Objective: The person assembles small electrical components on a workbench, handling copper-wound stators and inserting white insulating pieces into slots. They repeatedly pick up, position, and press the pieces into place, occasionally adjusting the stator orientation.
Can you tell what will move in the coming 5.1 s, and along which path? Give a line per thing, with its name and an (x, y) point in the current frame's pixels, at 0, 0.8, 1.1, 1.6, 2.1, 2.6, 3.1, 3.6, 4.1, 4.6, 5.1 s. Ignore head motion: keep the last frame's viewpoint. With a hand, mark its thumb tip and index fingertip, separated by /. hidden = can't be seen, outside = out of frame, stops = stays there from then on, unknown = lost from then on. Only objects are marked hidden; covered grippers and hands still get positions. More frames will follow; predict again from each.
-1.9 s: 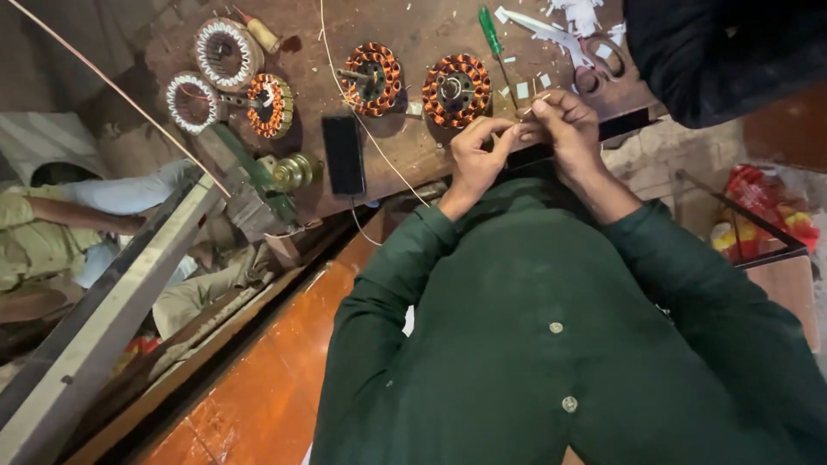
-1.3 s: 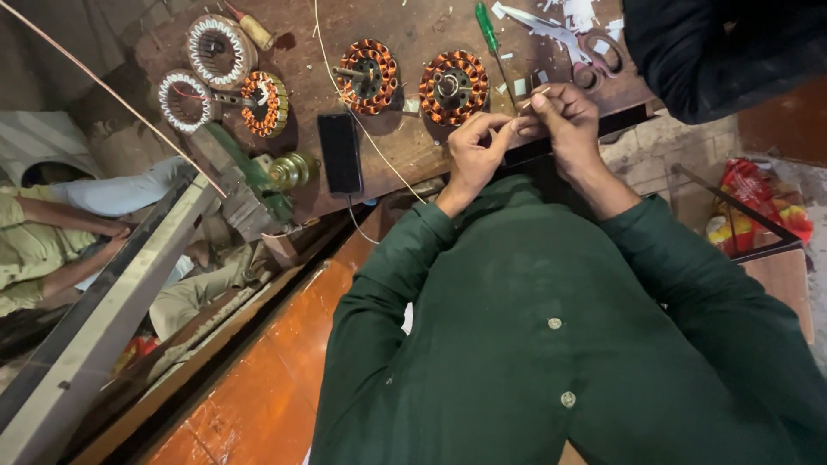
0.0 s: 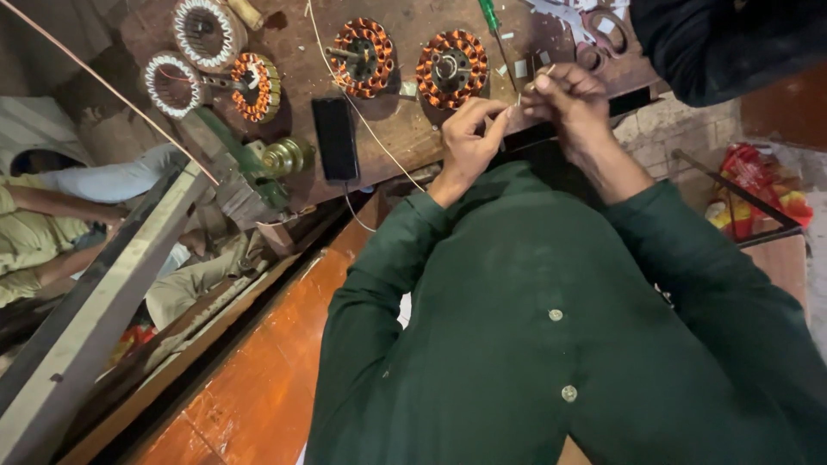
thin cream insulating sleeve: (527, 88) (521, 92) (525, 89) (528, 90) (531, 90) (525, 97) (513, 107) hidden hidden hidden hidden
left hand: (508, 110)/(506, 104) (509, 112)/(506, 107) (509, 112)/(507, 108) (508, 107)/(499, 85) (503, 115)/(501, 111) (503, 120)/(501, 115) (498, 120)/(495, 108) (489, 133)/(477, 103) (380, 148)/(387, 146) (508, 184)/(509, 171) (493, 152)/(490, 140)
right hand: (542, 81)/(540, 77) (528, 89)/(523, 89) (532, 87)/(526, 87) (498, 104)/(499, 95) (537, 90)/(534, 86) (529, 95)/(527, 96) (514, 109)/(507, 104) (500, 120)/(498, 110) (526, 89)/(539, 86) (485, 120)/(477, 106) (485, 93)/(489, 83)

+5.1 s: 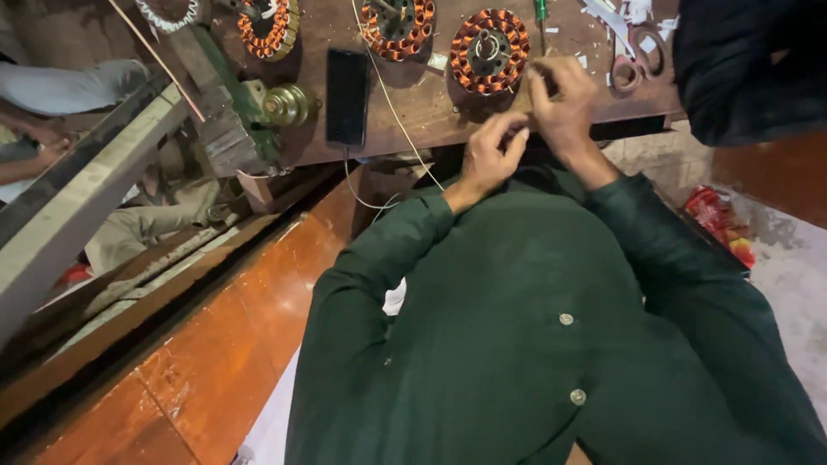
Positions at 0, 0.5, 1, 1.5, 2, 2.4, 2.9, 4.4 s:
thin cream insulating sleeve: hidden hidden hidden hidden hidden hidden (594, 60) (566, 75)
left hand: (522, 132)/(522, 119) (509, 82)/(506, 72) (484, 73)/(485, 62) (511, 90)/(515, 74) (515, 118)/(496, 98) (554, 87)/(555, 76) (555, 87)/(553, 84) (547, 90)/(546, 81)
right hand: (530, 69)/(536, 58) (551, 52)/(549, 40) (518, 72)/(513, 57) (527, 71)/(531, 56) (557, 64)/(563, 63) (575, 73)/(577, 86) (591, 64)/(587, 62) (565, 75)/(561, 73)

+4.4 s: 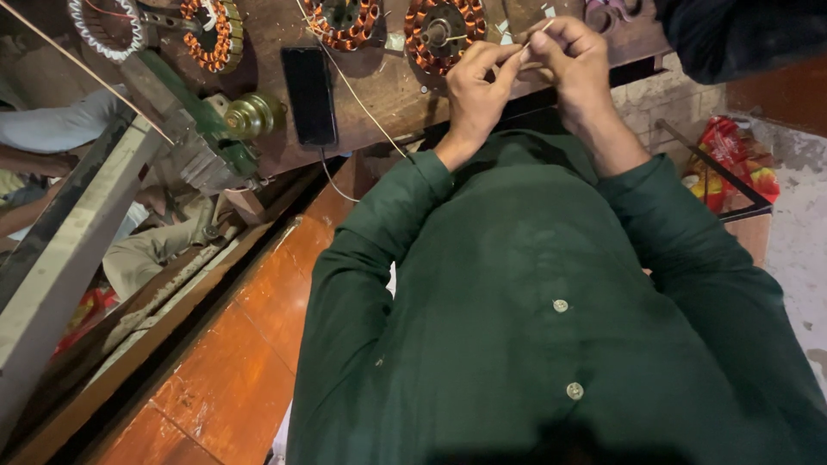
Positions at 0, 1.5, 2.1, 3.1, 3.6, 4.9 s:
thin cream insulating sleeve: (539, 34) (518, 47) hidden hidden hidden hidden
left hand: (521, 55)/(518, 45) (501, 65)/(500, 53) (467, 143)/(457, 122) (465, 132)/(459, 121) (524, 92)/(522, 84) (483, 81)/(481, 72)
right hand: (539, 33)/(534, 32) (517, 53)/(513, 47) (551, 47)/(554, 23) unknown

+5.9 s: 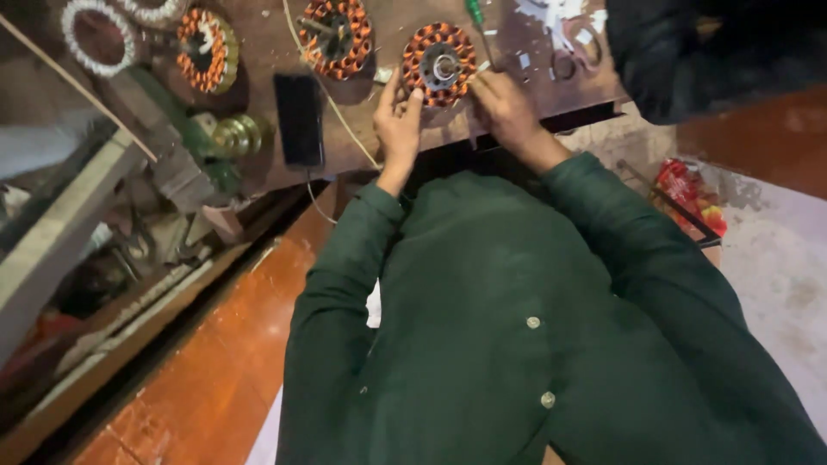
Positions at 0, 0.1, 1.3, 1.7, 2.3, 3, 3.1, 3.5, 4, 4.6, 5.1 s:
copper-wound stator with white lead wires: (438, 63) (439, 64) (451, 65) (451, 65) (451, 65) (451, 65) (451, 65) (454, 59) (458, 47) (451, 41) (444, 60)
left hand: (421, 83)/(397, 56) (421, 83)/(399, 56) (429, 138)/(421, 132) (485, 144)/(480, 137) (494, 133)/(498, 128) (457, 109)/(454, 105) (453, 105)/(454, 105) (445, 92)/(439, 84) (454, 74)/(453, 69) (442, 62)/(448, 62) (477, 116)/(475, 112)
right hand: (480, 99)/(470, 74) (486, 112)/(473, 83) outside outside (498, 143)/(497, 125) (496, 116)/(492, 104) (490, 118)/(482, 103) (477, 97)/(480, 94) (486, 87)/(489, 77) (555, 8)/outside outside

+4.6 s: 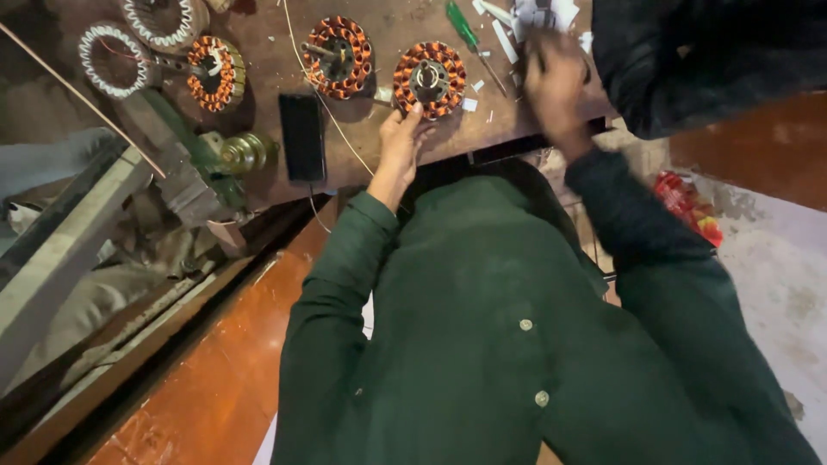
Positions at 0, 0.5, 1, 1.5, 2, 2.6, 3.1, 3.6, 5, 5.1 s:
copper-wound stator with white lead wires: (429, 80) (425, 96) (425, 96) (425, 96) (421, 97) (423, 104) (432, 98) (432, 96) (428, 105) (429, 103)
left hand: (422, 99)/(428, 98) (456, 145)/(455, 141) (482, 118)/(481, 118) (450, 143)/(448, 138) (428, 114)/(423, 118) (460, 139)/(458, 131) (412, 102)/(404, 88) (419, 106)/(397, 87) (417, 146)/(408, 138) (416, 145)/(408, 137)
right hand: (520, 52)/(517, 35) (540, 13)/(542, 14) (498, 131)/(496, 109) (475, 134)/(475, 126) (438, 120)/(434, 114) (449, 125)/(446, 114) (458, 110)/(461, 105) (460, 110)/(461, 102) (457, 114)/(453, 96) (447, 116)/(449, 102)

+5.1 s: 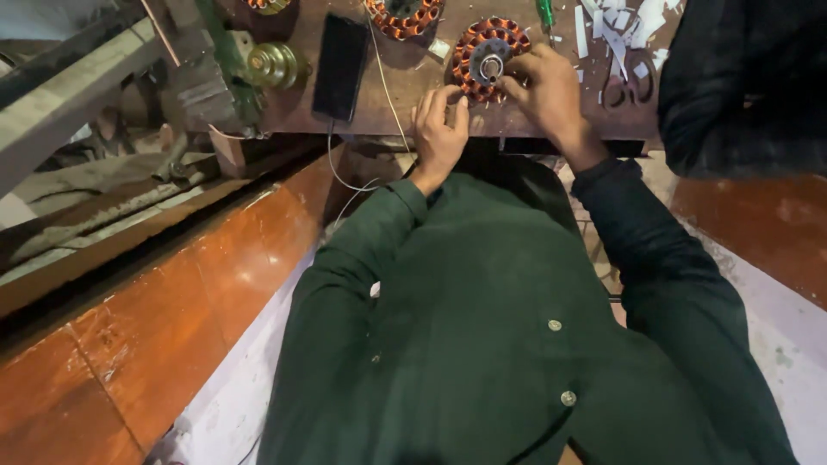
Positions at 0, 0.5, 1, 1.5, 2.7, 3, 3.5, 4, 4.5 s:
copper-wound stator with white lead wires: (491, 59) (487, 63) (487, 63) (487, 63) (491, 59) (492, 60) (488, 54) (495, 40) (495, 47)
left hand: (462, 102)/(457, 90) (497, 118)/(496, 107) (497, 141)/(502, 133) (505, 101)/(499, 98) (471, 55)/(468, 39) (470, 56)/(469, 39) (516, 114)/(505, 84) (516, 94)/(512, 80) (461, 64)/(446, 47)
right hand: (504, 80)/(512, 66) (511, 110)/(511, 107) (504, 148)/(503, 132) (545, 102)/(546, 95) (516, 80)/(521, 74) (517, 82)/(521, 75) (508, 95)/(515, 83) (513, 91)/(515, 74) (510, 83)/(517, 75)

